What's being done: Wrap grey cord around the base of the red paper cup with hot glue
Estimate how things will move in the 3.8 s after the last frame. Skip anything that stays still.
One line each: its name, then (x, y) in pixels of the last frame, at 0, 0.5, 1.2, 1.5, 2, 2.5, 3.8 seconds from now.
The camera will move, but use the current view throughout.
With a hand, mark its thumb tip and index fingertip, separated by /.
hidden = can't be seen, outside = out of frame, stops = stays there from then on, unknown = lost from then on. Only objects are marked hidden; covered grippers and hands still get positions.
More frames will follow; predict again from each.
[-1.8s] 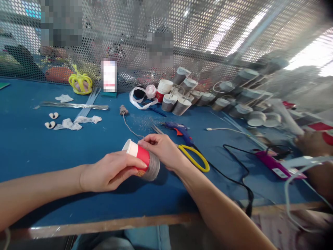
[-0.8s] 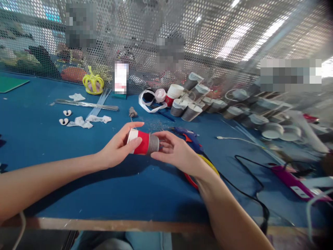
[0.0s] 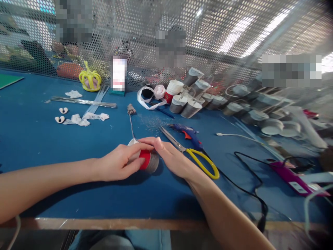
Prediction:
red paper cup: (145, 158) (144, 157) (139, 156) (140, 154) (142, 153) stops
blue hot glue gun: (187, 132) (187, 132) (187, 132) (187, 132) (187, 132) (187, 132) (192, 139)
left hand: (142, 159)/(153, 152) (143, 151)/(148, 148) (141, 144)/(143, 148) (140, 145)/(144, 144) (139, 148)/(151, 146) (140, 148)/(145, 145) (140, 158)/(144, 144)
right hand: (155, 137)/(136, 141) (152, 142)/(147, 142) (147, 162)/(144, 151) (144, 165)/(141, 149) (146, 163)/(144, 146) (152, 134)/(134, 139) (180, 150)/(185, 157)

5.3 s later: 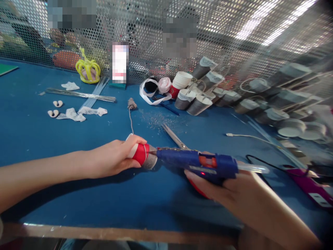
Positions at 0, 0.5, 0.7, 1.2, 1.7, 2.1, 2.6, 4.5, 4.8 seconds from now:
blue hot glue gun: (200, 165) (200, 160) (201, 160) (200, 156) (200, 156) (200, 156) (202, 159) hidden (204, 167)
right hand: (189, 171)/(202, 198) (189, 170)/(209, 188) (187, 170)/(200, 183) (186, 164)/(200, 175) (186, 165)/(199, 175) (185, 164)/(197, 174) (188, 168)/(198, 179) unknown

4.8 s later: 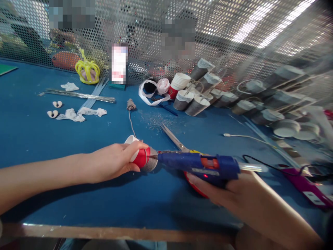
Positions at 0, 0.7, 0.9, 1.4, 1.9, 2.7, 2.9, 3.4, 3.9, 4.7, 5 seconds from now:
red paper cup: (142, 156) (142, 158) (142, 158) (146, 154) (149, 159) (145, 161) (143, 162) (146, 169) (148, 169) (148, 167) (149, 159)
blue hot glue gun: (202, 166) (190, 152) (188, 149) (205, 123) (203, 127) (198, 136) stops
grey cord: (132, 124) (132, 124) (132, 124) (132, 124) (132, 124) (157, 123) (159, 122) (151, 128) (147, 131) (139, 132) (139, 131)
left hand: (136, 166)/(147, 151) (136, 169)/(147, 151) (136, 169)/(148, 152) (138, 166)/(154, 159) (141, 173)/(156, 167) (143, 170)/(147, 149) (143, 169)/(144, 153) (143, 178)/(147, 163) (144, 181)/(149, 173) (145, 183)/(150, 177) (142, 172)/(148, 161)
right hand: (190, 175)/(213, 199) (179, 162)/(198, 174) (176, 159)/(195, 175) (196, 129)/(200, 135) (174, 126)/(174, 136) (166, 126)/(166, 133) (168, 125)/(169, 133) (158, 130)/(161, 139) (153, 134)/(156, 145) (145, 142)/(154, 152) (149, 135)/(151, 146)

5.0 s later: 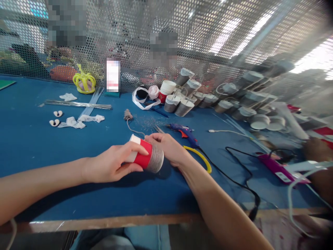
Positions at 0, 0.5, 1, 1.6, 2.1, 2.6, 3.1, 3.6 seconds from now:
red paper cup: (146, 154) (137, 139) (137, 149) (137, 153) (134, 146) (133, 148) stops
grey cord: (135, 132) (124, 125) stops
left hand: (141, 164)/(145, 154) (139, 147)/(139, 126) (137, 145)/(144, 139) (138, 152)/(143, 147) (134, 139)/(138, 138) (133, 141)/(138, 139) stops
right hand: (144, 134)/(146, 145) (144, 143)/(144, 133) (147, 137)/(137, 137) (149, 131)/(135, 134) (140, 153)/(138, 140) (144, 148)/(144, 149) (155, 135)/(156, 135) (195, 131)/(198, 136)

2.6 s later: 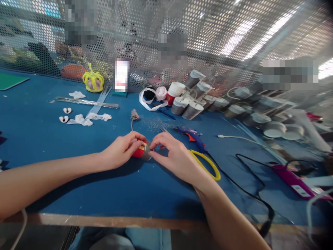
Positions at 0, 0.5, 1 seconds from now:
right hand: (151, 150)/(152, 151) (163, 137)/(164, 137) (204, 135)/(207, 140)

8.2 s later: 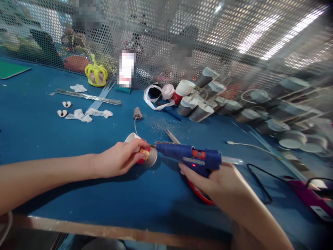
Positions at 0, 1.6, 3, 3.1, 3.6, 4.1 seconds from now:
red paper cup: (143, 152) (143, 149) (147, 157) (148, 159) (144, 161) (149, 167)
blue hot glue gun: (190, 156) hidden (214, 148) stops
grey cord: (135, 126) (135, 126) (154, 127) (159, 126) (161, 126) (152, 131)
left hand: (141, 153)/(148, 148) (142, 147)/(147, 144) (144, 161)/(154, 155) (144, 156)/(153, 148) (146, 149)/(150, 145) (146, 160)/(153, 153)

